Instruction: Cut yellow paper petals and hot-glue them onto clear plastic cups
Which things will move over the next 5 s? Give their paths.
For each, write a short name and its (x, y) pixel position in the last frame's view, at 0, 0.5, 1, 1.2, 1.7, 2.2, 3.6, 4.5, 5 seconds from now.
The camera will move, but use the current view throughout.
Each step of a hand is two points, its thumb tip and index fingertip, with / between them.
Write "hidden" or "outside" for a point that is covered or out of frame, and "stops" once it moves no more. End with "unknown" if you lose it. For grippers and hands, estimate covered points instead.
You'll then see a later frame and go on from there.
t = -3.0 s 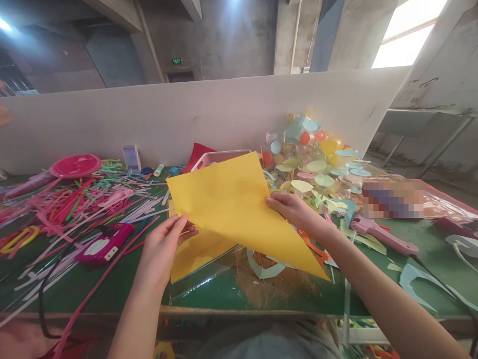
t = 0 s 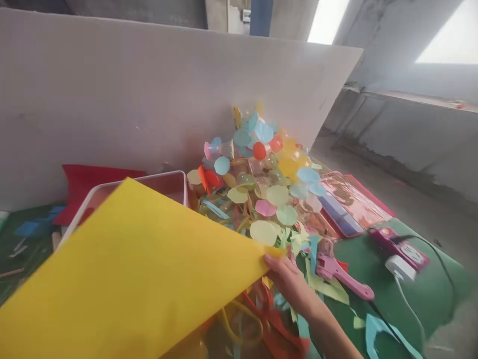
yellow paper sheet: (131, 274) outside outside outside outside outside outside outside outside
scissors with red and yellow handles: (243, 317) (243, 317) (243, 317) (243, 317) (243, 317) (243, 317) (243, 317) (229, 286) (238, 297)
right hand: (265, 253)/(264, 294) (270, 256)/(273, 308) (276, 295)/(247, 304) outside outside (251, 330)/(230, 312) (245, 336)/(229, 317) (241, 304)/(247, 296) (244, 316)/(256, 315)

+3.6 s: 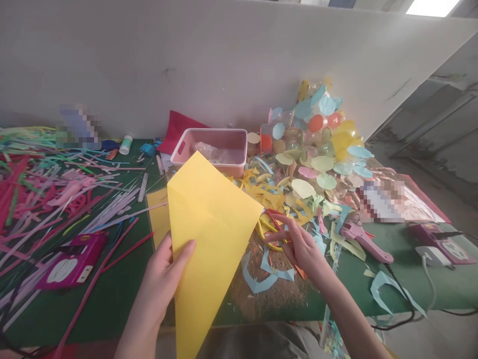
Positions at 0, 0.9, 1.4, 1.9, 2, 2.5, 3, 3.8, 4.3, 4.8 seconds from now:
yellow paper sheet: (206, 234) (199, 234) (189, 225) (175, 215) (176, 215) (190, 215) (203, 216) (207, 220) (208, 224) (207, 229)
scissors with red and yellow handles: (270, 223) (263, 216) (273, 219) (290, 246) (290, 255) (284, 266) (282, 264) (280, 266) (274, 264) (272, 264)
right hand: (288, 218)/(268, 221) (271, 227)/(275, 226) (276, 228)/(283, 233) (291, 264)/(276, 256) (291, 279)/(272, 257) (288, 289)/(276, 282) (286, 288)/(283, 290) (283, 292)/(284, 289) (271, 282)/(282, 291) (271, 282)/(269, 289)

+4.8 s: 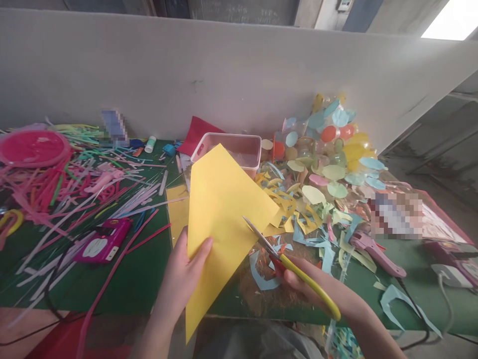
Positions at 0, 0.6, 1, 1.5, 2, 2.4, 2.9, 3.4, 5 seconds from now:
yellow paper sheet: (222, 221) (225, 223) (226, 226) (230, 238) (231, 246) (230, 250) (233, 255) (238, 261) (226, 255)
scissors with red and yellow handles: (282, 259) (277, 257) (279, 256) (276, 253) (275, 252) (269, 250) (267, 248) (267, 246) hidden
left hand: (212, 235)/(205, 224) (215, 238)/(209, 226) (218, 241)/(213, 228) (224, 244)/(221, 230) (227, 248)/(225, 233) (227, 248)/(226, 235) (230, 253)/(230, 239) (229, 249)/(235, 249) (218, 237)/(222, 249)
right hand: (281, 272)/(278, 283) (279, 271)/(280, 282) (279, 272)/(279, 280) (274, 268)/(274, 278) (271, 266)/(274, 280) (263, 264)/(260, 268) (264, 261)/(250, 256) (263, 259)/(248, 255) unknown

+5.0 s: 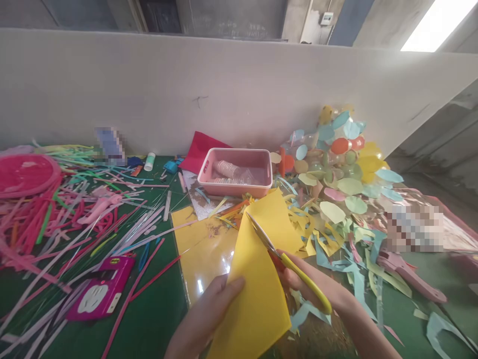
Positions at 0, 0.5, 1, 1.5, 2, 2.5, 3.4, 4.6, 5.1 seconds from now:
yellow paper sheet: (252, 294) (252, 299) (249, 294) (240, 275) (256, 282) (284, 276) (290, 279) (282, 257) (291, 271)
scissors with red and yellow handles: hidden (276, 256) (277, 256) (293, 251) (305, 260) (324, 270) stops
left hand: (242, 274)/(245, 284) (246, 280)/(249, 288) (243, 283)/(244, 287) (232, 273)/(231, 266) (251, 284)/(247, 273) (276, 287)/(247, 260) (261, 286)/(253, 280) (249, 279)/(240, 268) (265, 290)/(251, 270)

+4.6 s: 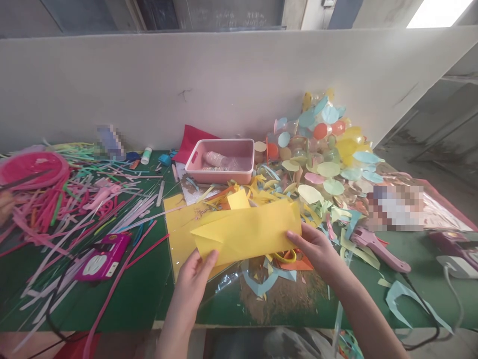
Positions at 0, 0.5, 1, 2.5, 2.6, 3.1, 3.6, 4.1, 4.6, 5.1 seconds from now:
yellow paper sheet: (250, 231) (256, 242) (259, 276) (286, 307) (286, 307) (287, 308) (297, 305) (309, 302) (328, 291) (349, 287)
left hand: (218, 247)/(216, 242) (227, 254)/(223, 243) (222, 271)/(219, 268) (235, 295)/(220, 307) (236, 295)/(219, 309) (237, 293)/(219, 313) (252, 307)/(238, 290) (263, 335)/(245, 332) (271, 329)/(257, 324) (290, 332)/(272, 325)
right hand: (286, 232)/(278, 231) (289, 229)/(279, 227) (301, 267)/(287, 262) (359, 297)/(344, 300) (360, 296)/(346, 302) (362, 296)/(353, 305) (375, 295)/(375, 314) (395, 298)/(386, 315) outside/(298, 341) (317, 328)/(310, 330)

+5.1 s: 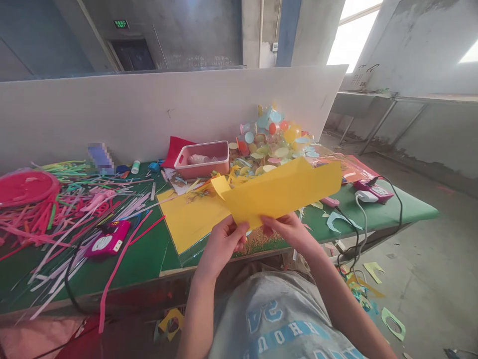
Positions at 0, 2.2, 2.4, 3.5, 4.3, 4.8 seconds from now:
yellow paper sheet: (278, 191) (261, 201) (257, 198) (198, 200) (153, 184) (138, 179)
scissors with red and yellow handles: hidden (238, 194) (238, 194) (238, 194) (245, 187) (249, 219)
left hand: (249, 221)/(242, 231) (273, 238)/(256, 209) (263, 230)/(253, 208) (188, 220)/(188, 215) (159, 215)/(162, 214) (156, 215)/(162, 216)
right hand: (263, 216)/(266, 230) (263, 204)/(260, 223) (265, 204)/(253, 216) (252, 206)/(256, 205) (243, 196)/(253, 194) (253, 232)/(259, 237)

